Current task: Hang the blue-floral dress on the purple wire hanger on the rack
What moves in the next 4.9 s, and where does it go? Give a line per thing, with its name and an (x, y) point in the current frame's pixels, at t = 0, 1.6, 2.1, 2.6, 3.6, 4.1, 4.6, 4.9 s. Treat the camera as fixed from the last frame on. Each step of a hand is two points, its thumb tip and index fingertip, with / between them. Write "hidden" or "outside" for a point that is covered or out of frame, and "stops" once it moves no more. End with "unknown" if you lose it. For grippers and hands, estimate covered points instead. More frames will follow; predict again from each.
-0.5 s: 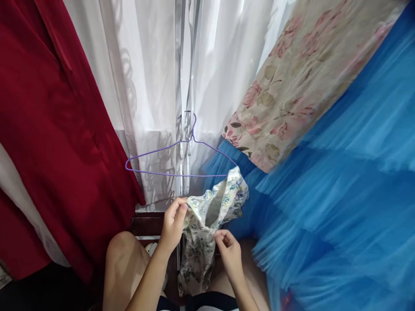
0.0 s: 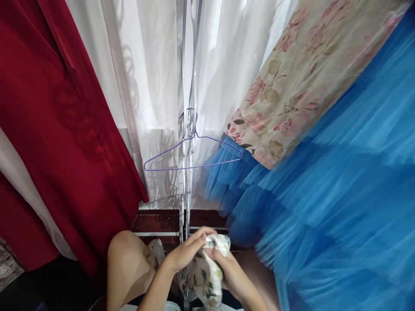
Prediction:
blue-floral white dress: (206, 268) (183, 193) (184, 196) (184, 200) hidden hidden (176, 214) (178, 207)
purple wire hanger: (195, 149) (195, 149) (193, 144) (191, 139) hidden hidden (184, 149) (182, 146)
right hand: (208, 249)/(202, 243) (228, 160)/(233, 160) unknown

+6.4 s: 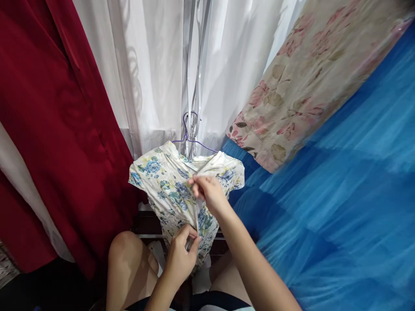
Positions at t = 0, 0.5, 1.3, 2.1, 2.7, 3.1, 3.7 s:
blue-floral white dress: (185, 200) (184, 196) (182, 191) (207, 271) (246, 274) (224, 262) (218, 215)
left hand: (198, 239)/(197, 244) (186, 211)/(186, 202) unknown
right hand: (193, 176)/(188, 185) (191, 161)/(185, 171) (181, 204)/(187, 216) (205, 245)/(199, 229) (258, 245)/(242, 233) (234, 233)/(221, 231) (234, 145)/(232, 153)

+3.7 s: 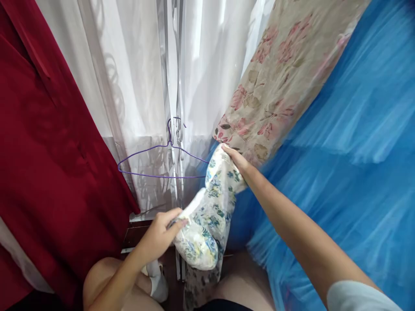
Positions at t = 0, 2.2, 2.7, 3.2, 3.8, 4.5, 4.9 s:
blue-floral white dress: (209, 220) (95, 275) (125, 260) (173, 218) (180, 214) (178, 214) (191, 206)
purple wire hanger: (170, 157) (107, 204) (160, 184) (180, 146) (183, 155) stops
right hand: (219, 147)/(218, 155) (180, 230)/(179, 181) (201, 208)/(201, 180) (221, 177)/(218, 155) (200, 244)/(200, 239) (192, 232)/(194, 245) (180, 241)/(184, 255)

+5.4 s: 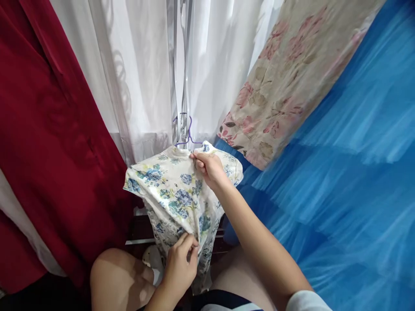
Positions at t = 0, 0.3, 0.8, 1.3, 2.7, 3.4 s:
blue-floral white dress: (185, 203) (189, 209) (190, 201) (197, 207) (201, 226) (176, 211)
left hand: (194, 247)/(197, 254) (181, 203)/(183, 190) (157, 146)/(158, 148) (157, 183)/(155, 183) (161, 221)/(158, 226) (159, 157)/(159, 157)
right hand: (195, 151)/(194, 159) (196, 158)/(195, 163) (189, 179)/(192, 186) (208, 198)/(208, 204) (225, 200)/(226, 202) (211, 181)/(205, 177)

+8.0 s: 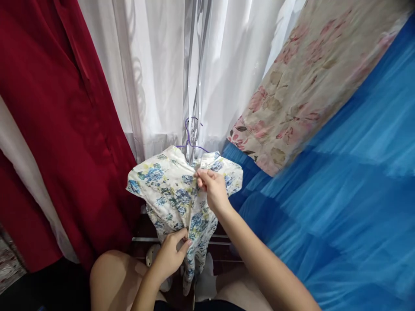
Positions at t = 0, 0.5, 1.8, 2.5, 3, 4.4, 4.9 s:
blue-floral white dress: (185, 203) (183, 202) (189, 215) (224, 247) (193, 219) (191, 198) (143, 231)
purple wire hanger: (191, 147) (191, 147) (191, 147) (191, 147) (191, 147) (181, 133) (143, 185)
left hand: (190, 240)/(189, 245) (176, 175)/(180, 164) (150, 197)/(153, 200) (207, 253)/(204, 247) (166, 206)/(168, 206) (149, 153)/(152, 153) unknown
right hand: (199, 169)/(197, 178) (192, 163)/(194, 171) (192, 226)/(196, 227) (238, 205)/(236, 210) (209, 161)/(205, 157) (242, 157)/(234, 151) (203, 222)/(203, 183)

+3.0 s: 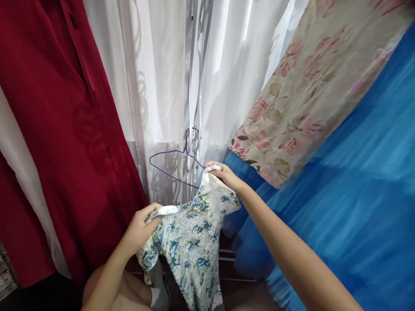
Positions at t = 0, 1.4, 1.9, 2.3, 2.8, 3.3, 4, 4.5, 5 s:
blue-floral white dress: (193, 235) (190, 212) (139, 248) (177, 219) (190, 226) (190, 222) (206, 218) (195, 228) (203, 222)
purple wire hanger: (184, 162) (181, 146) (141, 203) (207, 173) (195, 165) (201, 163) stops
left hand: (165, 219)/(167, 219) (150, 162)/(152, 162) unknown
right hand: (210, 171)/(206, 168) (243, 169)/(235, 162) (204, 239)/(203, 195) (237, 210)/(237, 198) (239, 201)/(233, 173) (183, 244)/(185, 250) (206, 232)/(206, 243) (198, 175)/(198, 182) (198, 190)/(202, 197)

